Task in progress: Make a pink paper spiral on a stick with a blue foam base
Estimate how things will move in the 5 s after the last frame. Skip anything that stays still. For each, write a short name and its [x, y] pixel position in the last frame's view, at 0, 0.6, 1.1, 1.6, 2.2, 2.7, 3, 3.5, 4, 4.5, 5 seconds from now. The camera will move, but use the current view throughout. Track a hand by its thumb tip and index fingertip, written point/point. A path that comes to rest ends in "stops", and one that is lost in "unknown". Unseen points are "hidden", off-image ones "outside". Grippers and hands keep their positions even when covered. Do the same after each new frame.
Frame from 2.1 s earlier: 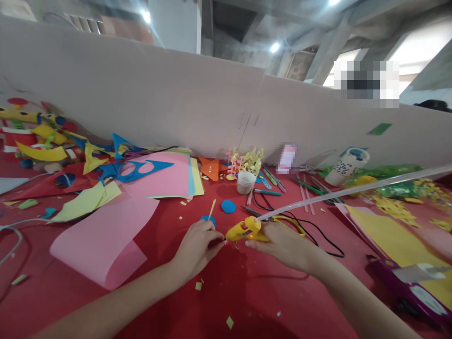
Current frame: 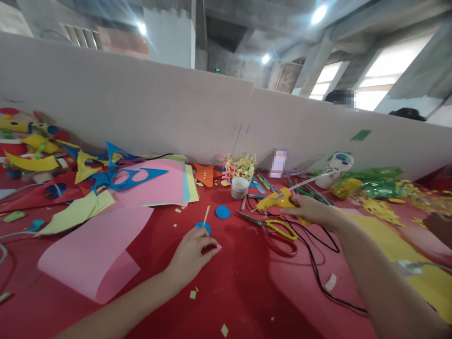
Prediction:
small pink paper spiral: [219, 248] [218, 246] [213, 232] [215, 234] [220, 221] [206, 216] [212, 206] [208, 209] [208, 210] [209, 212] [211, 214]
stick with blue foam base: [205, 221] [205, 221] [205, 221] [205, 221] [205, 221] [193, 216] [196, 218] [199, 226] [198, 225] [199, 225] [202, 227]
left hand: [217, 247]/[219, 250] [217, 247]/[218, 248] [209, 236]/[212, 231] [210, 239]/[209, 232] [187, 215]/[182, 200] [199, 211]/[201, 206] [201, 213]/[204, 208] [205, 218]/[209, 210] [205, 219]/[210, 212] [205, 219]/[211, 215] [209, 222]/[213, 217]
right hand: [277, 209]/[284, 211] [275, 196]/[279, 199] [218, 231]/[215, 232] [218, 235]/[219, 232] [222, 222]/[223, 219] [207, 217]/[210, 215] [212, 211]/[214, 208] [210, 212]/[211, 210] [211, 211]/[211, 210] [209, 214]/[209, 208] [210, 215]/[212, 213]

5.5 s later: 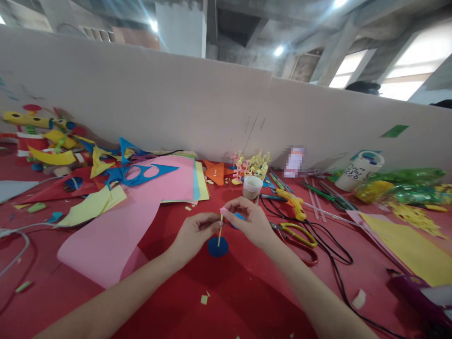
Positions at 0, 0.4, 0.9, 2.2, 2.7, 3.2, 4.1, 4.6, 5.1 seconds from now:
small pink paper spiral: [222, 211] [224, 213] [222, 206] [268, 143] [350, 128] [279, 162] [225, 189] [225, 183] [225, 183]
stick with blue foam base: [220, 236] [221, 239] [218, 238] [249, 173] [301, 157] outside [222, 203] stops
blue foam disc: [238, 218] [238, 218] [238, 218] [238, 218] [242, 209] [265, 215] stops
pink paper sheet: [109, 240] [109, 240] [109, 240] [109, 240] [109, 240] [109, 240] [112, 242] [117, 266] [178, 284]
left hand: [223, 223]/[227, 221] [224, 225]/[226, 225] [221, 221]/[223, 217] [239, 226]/[226, 192] [236, 207]/[238, 207] [262, 213]/[264, 212] [159, 241]/[154, 210] [139, 285]/[153, 259] unknown
right hand: [224, 212]/[225, 211] [223, 213]/[226, 213] [232, 206]/[225, 204] [247, 175]/[248, 178] [293, 163]/[291, 163] outside [223, 206]/[219, 205] [227, 210]/[229, 209] [209, 275]/[203, 259]

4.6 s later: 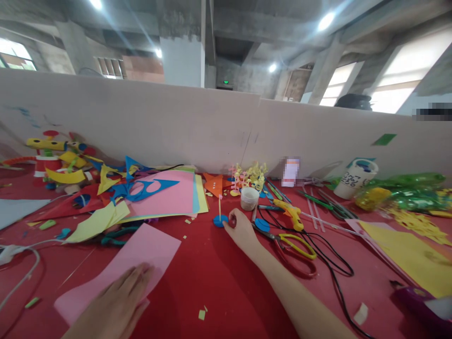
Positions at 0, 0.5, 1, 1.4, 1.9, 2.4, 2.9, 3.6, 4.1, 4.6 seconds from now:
pink paper sheet: [121, 280] [177, 295] [193, 279] [183, 280] [185, 279] [186, 280] [184, 280] [187, 282] [187, 282] [191, 281]
right hand: [226, 222]/[227, 221] [208, 288]/[202, 272] [231, 279]/[223, 264] [231, 274]/[232, 272] [249, 237]/[255, 255] [254, 235]/[254, 238] [250, 245]/[251, 246] [222, 299]/[210, 300] [235, 263]/[232, 277] [231, 330]/[228, 309]

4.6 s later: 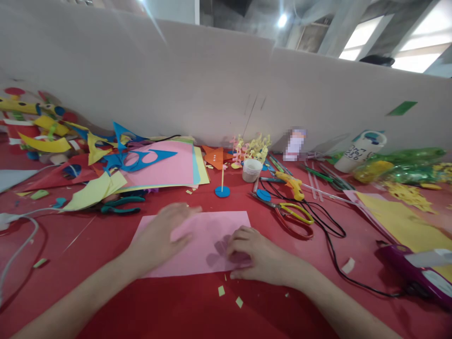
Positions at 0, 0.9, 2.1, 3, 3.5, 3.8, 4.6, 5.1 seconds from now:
pink paper sheet: [194, 243] [189, 243] [190, 236] [189, 236] [188, 236] [191, 234] [194, 234] [199, 236]
left hand: [190, 232]/[196, 211] [211, 275]/[213, 273] [199, 255]/[203, 253] [203, 264]/[227, 262] [203, 267]/[225, 262] [204, 265]/[227, 261] [204, 266]/[226, 263] [212, 267]/[233, 264]
right hand: [233, 280]/[230, 265] [233, 266]/[232, 264] [250, 252]/[253, 256] [246, 253]/[248, 248] [236, 257]/[234, 245] [237, 258]/[235, 242] [264, 257]/[261, 241] [236, 248]/[229, 249]

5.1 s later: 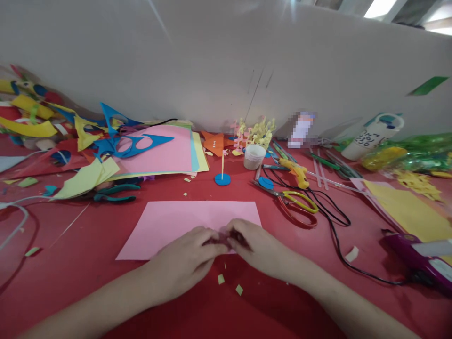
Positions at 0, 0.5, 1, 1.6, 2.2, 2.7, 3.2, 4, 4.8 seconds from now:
pink paper sheet: [196, 226] [198, 227] [199, 227] [198, 228] [199, 228] [199, 229] [199, 228] [221, 230] [222, 231]
left hand: [210, 256]/[232, 254] [193, 252]/[191, 255] [184, 249]/[184, 249] [174, 252]/[178, 253] [173, 251]/[179, 257] [175, 255]/[194, 266] [175, 255]/[195, 262] [188, 257]/[188, 257] [181, 259]/[186, 252]
right hand: [235, 238]/[228, 239] [227, 249]/[227, 248] [227, 249]/[229, 250] [227, 249]/[229, 251] [232, 251]/[207, 258] [225, 263]/[202, 256] [232, 265]/[230, 262] [219, 254]/[216, 257] [223, 255]/[203, 259]

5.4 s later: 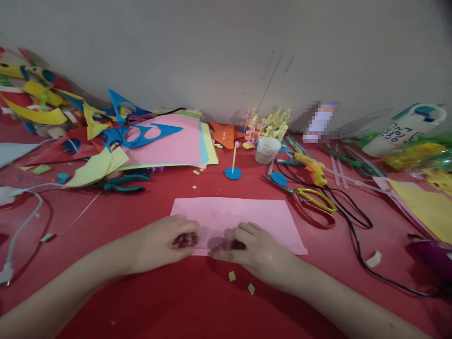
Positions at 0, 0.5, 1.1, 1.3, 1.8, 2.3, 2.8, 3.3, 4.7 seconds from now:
pink paper sheet: [232, 225] [232, 226] [232, 225] [231, 225] [232, 225] [232, 226] [219, 223] [229, 166] [236, 167]
left hand: [191, 246]/[192, 251] [190, 249]/[191, 251] [176, 250]/[179, 253] [176, 249]/[176, 251] [160, 249]/[160, 245] [159, 244]/[165, 244] [160, 174]/[177, 190] [208, 142]/[201, 126] [217, 138]/[205, 164]
right hand: [234, 253]/[210, 254] [237, 266]/[206, 257] [237, 280]/[201, 253] [237, 280]/[202, 253] [237, 272]/[203, 253] [229, 257]/[205, 250] [240, 240]/[243, 242] [262, 127]/[260, 140] [330, 87]/[307, 111]

